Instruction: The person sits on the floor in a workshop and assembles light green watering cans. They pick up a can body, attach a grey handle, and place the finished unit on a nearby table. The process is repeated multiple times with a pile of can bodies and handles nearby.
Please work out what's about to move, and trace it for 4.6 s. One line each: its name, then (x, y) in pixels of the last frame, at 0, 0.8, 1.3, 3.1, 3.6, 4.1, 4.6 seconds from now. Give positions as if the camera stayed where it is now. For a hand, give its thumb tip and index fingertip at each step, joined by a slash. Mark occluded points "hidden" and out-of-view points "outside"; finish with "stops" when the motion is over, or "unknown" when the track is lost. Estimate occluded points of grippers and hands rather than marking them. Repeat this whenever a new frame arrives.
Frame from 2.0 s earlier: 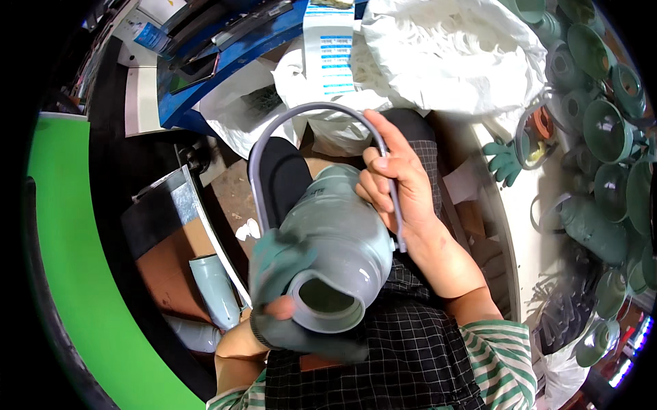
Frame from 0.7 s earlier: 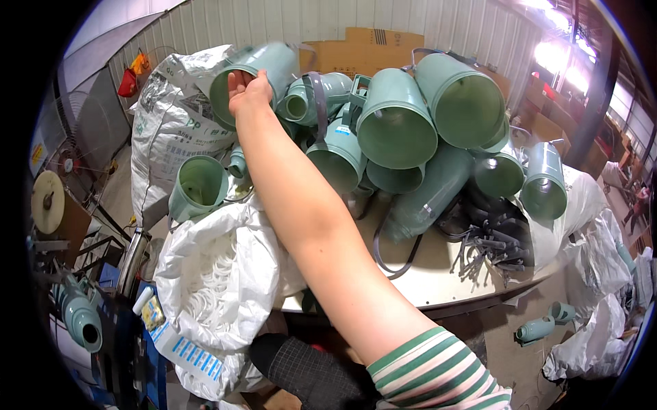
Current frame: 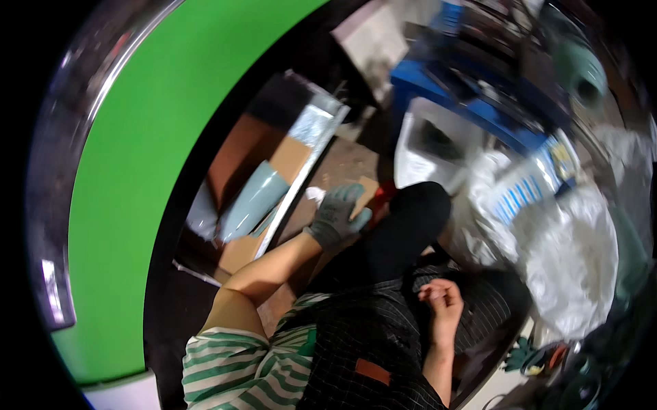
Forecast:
light green can body: (254, 201) (260, 157) (472, 297) (464, 244) (471, 291) (466, 282) (460, 270)
white plastic ring: hidden hidden hidden hidden (563, 261) (493, 294) (463, 280)
left hand: (364, 216)/(361, 195) (290, 195)/(290, 181) (452, 256)/(450, 207) (450, 308)/(493, 252) (450, 339)/(496, 297) (451, 307)/(485, 296) (440, 292)/(460, 275)
right hand: (434, 293)/(433, 289) (413, 279)/(417, 268) (497, 332)/(520, 304) (482, 282)/(508, 247) (562, 256)/(563, 255) (521, 282)/(519, 272) (460, 314)/(481, 288)

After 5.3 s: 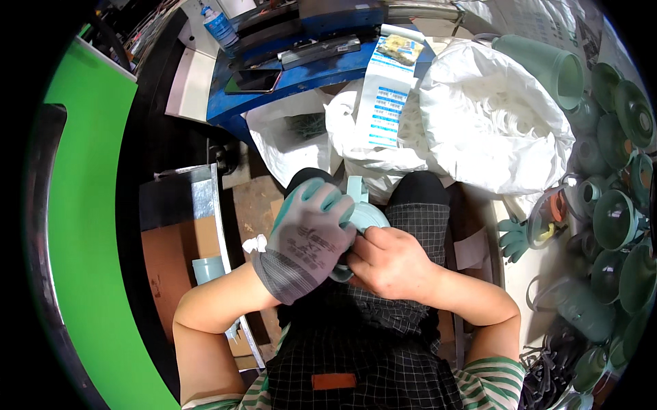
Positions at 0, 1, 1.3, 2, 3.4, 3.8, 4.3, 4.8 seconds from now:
light green can body: outside outside outside hidden outside (292, 244) (320, 270) (349, 254)
light green can body: (356, 225) (361, 240) (361, 240) (381, 238) (499, 122) outside outside outside
left hand: (341, 231)/(341, 221) (381, 88)/(379, 78) (366, 136)/(363, 128) (341, 226)/(342, 218) (363, 26)/outside (291, 284)/(265, 274) (313, 296)/(307, 282) (320, 277)/(309, 268)
right hand: (360, 276)/(360, 261) (392, 95)/(400, 87) (402, 138)/(417, 120) (412, 332)/(446, 273) (539, 250)/(552, 206) (486, 46)/(498, 24) outside outside

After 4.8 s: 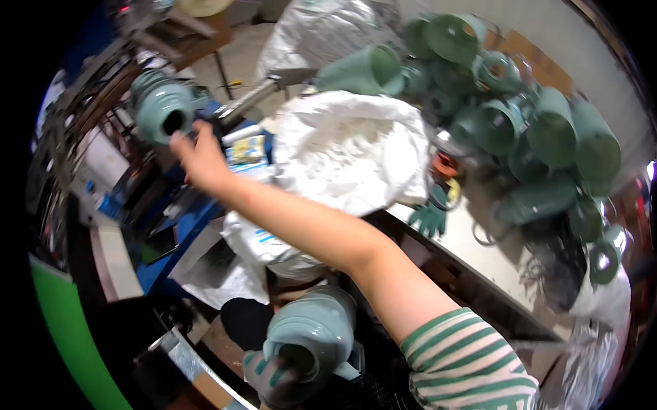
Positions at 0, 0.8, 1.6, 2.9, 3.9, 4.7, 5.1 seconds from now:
light green can body: (311, 333) (339, 325) (326, 338) (323, 360) (310, 329) (547, 63) (542, 57)
grey curved handle: hidden (429, 173) (168, 248) (253, 266) (156, 320) (509, 27) (508, 30)
left hand: (306, 363)/(292, 362) (339, 379)/(329, 363) (182, 292)/(203, 297) (280, 367)/(285, 342) (199, 358)/(155, 315) (242, 315)/(234, 288) (235, 309)/(230, 298)
right hand: (177, 145)/(190, 130) (437, 205)/(440, 200) (369, 362)/(353, 320) (328, 289)/(301, 256) (397, 258)/(368, 250) (523, 68)/(527, 63) (394, 204)/(389, 187)

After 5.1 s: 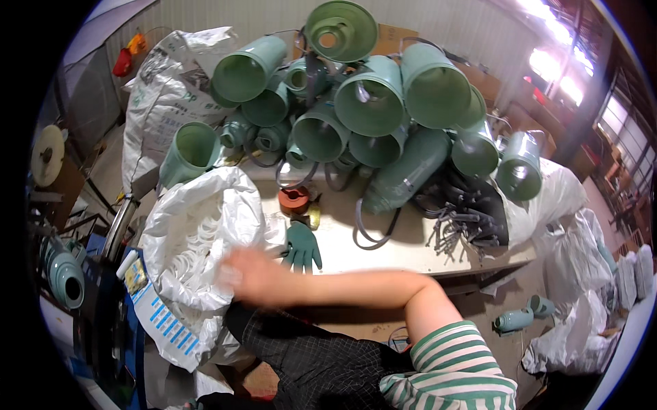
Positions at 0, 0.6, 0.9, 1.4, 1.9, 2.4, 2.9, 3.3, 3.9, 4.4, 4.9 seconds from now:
light green can body: hidden hidden hidden outside hidden (243, 374) (247, 407) (261, 407) outside outside (267, 391)
left hand: (197, 409)/(190, 402) (230, 391)/(224, 388) outside outside outside outside outside outside outside outside outside/(239, 396)
right hand: (240, 276)/(224, 266) (282, 384)/(274, 374) (288, 396)/(284, 391) (293, 370)/(287, 366) outside/(247, 408) (239, 274)/(221, 287) outside/(221, 386) outside/(241, 409) outside outside (209, 260)/(203, 258)

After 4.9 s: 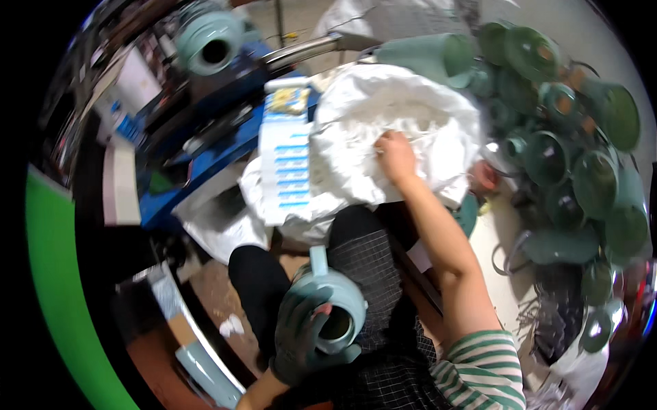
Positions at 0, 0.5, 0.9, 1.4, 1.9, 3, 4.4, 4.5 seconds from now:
light green can body: (328, 305) (330, 301) (319, 305) (294, 297) (298, 286) (297, 279) hidden hidden
white plastic ring: hidden (402, 109) (323, 292) hidden hidden hidden hidden hidden
left hand: (358, 352)/(324, 303) (333, 313)/(319, 285) (322, 316)/(315, 301) (303, 319)/(293, 308) (291, 312)/(278, 289) (257, 281)/(251, 258) (288, 281)/(289, 276) (289, 282)/(290, 276)
right hand: (375, 151)/(371, 145) (395, 120)/(398, 117) (319, 283)/(314, 265) (327, 330)/(323, 313) (306, 322)/(307, 309) (271, 311)/(274, 293) (330, 327)/(333, 306) (330, 311)/(337, 296)

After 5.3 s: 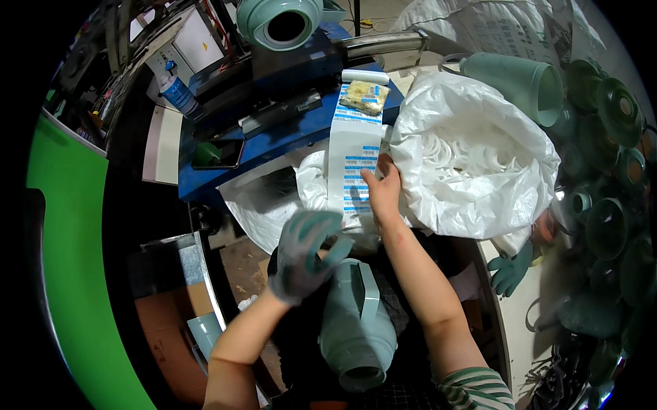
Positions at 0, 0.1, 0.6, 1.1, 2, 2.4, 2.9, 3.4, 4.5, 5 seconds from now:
light green can body: (280, 20) (280, 20) (280, 20) (280, 20) (280, 20) (280, 20) (225, 97) (283, 382) (399, 369) (394, 359)
light green can body: (356, 326) (356, 326) (356, 326) (370, 329) (343, 306) (374, 300) (503, 147) (234, 1) (247, 70) hidden
small blue and white sticker: (370, 152) (370, 152) (361, 159) (344, 201) (310, 286) hidden hidden hidden hidden hidden
left hand: (340, 241)/(341, 224) (350, 195)/(347, 176) (354, 158)/(352, 148) (388, 333)/(390, 323) (291, 296)/(282, 292) (318, 233)/(302, 200) (323, 234)/(310, 209) (291, 373)/(294, 369) (352, 380)/(344, 373) (353, 373)/(343, 363)
right hand: (364, 169)/(378, 155) (361, 159)/(369, 148) (356, 158)/(360, 148) (447, 354)/(425, 343) (390, 367)/(416, 332) (437, 366)/(460, 318) (542, 265)/(561, 204) (289, 16)/outside (562, 380)/(569, 378) (538, 363)/(547, 357)

